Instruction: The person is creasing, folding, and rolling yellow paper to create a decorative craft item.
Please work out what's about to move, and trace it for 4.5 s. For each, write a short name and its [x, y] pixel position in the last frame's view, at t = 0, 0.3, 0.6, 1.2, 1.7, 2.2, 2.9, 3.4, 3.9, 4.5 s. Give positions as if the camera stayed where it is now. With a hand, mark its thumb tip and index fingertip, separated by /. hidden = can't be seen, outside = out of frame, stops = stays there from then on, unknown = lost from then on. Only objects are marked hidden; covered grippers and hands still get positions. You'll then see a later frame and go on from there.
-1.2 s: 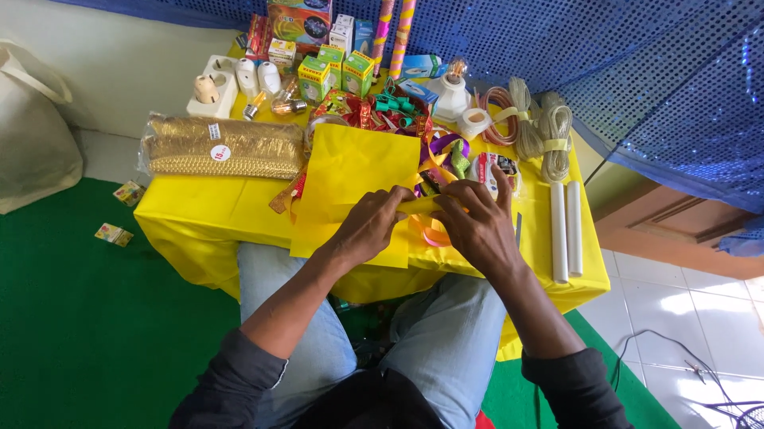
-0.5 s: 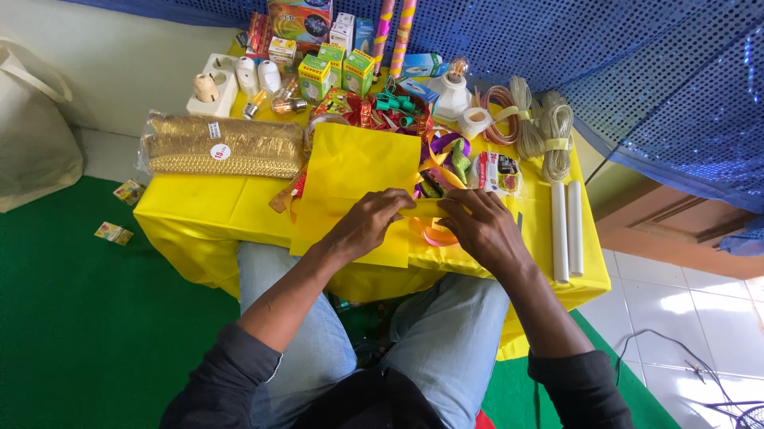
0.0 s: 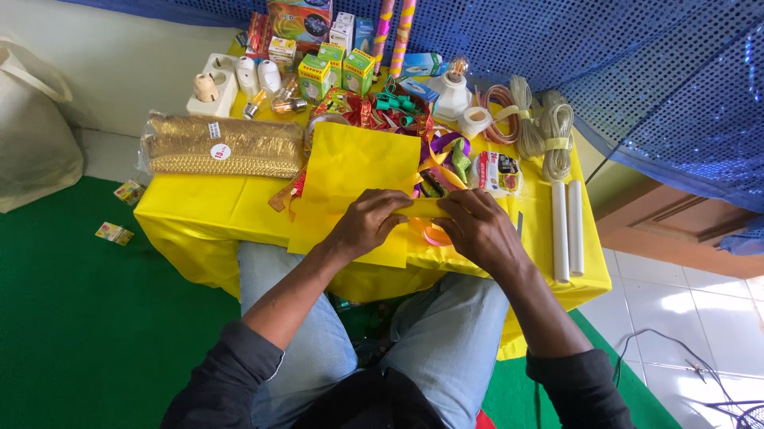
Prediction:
rolled yellow paper tube: [419, 207] [419, 208] [419, 209] [420, 208] [421, 209] [421, 211] [420, 213] [419, 213] [405, 174] [373, 161]
left hand: [406, 216]/[414, 204] [406, 216]/[412, 204] [404, 215]/[409, 201] [409, 219]/[415, 204] [417, 219]/[413, 202] [419, 220]/[413, 203] [416, 223]/[408, 205] [411, 224]/[409, 198] [402, 195]/[395, 176] [365, 168]/[386, 160]
right hand: [435, 219]/[436, 209] [434, 222]/[438, 210] [434, 221]/[438, 212] [441, 221]/[440, 209] [439, 223]/[438, 204] [440, 226]/[439, 209] [440, 228]/[437, 217] [440, 225]/[437, 212] [444, 210]/[476, 173] [389, 220]/[373, 210]

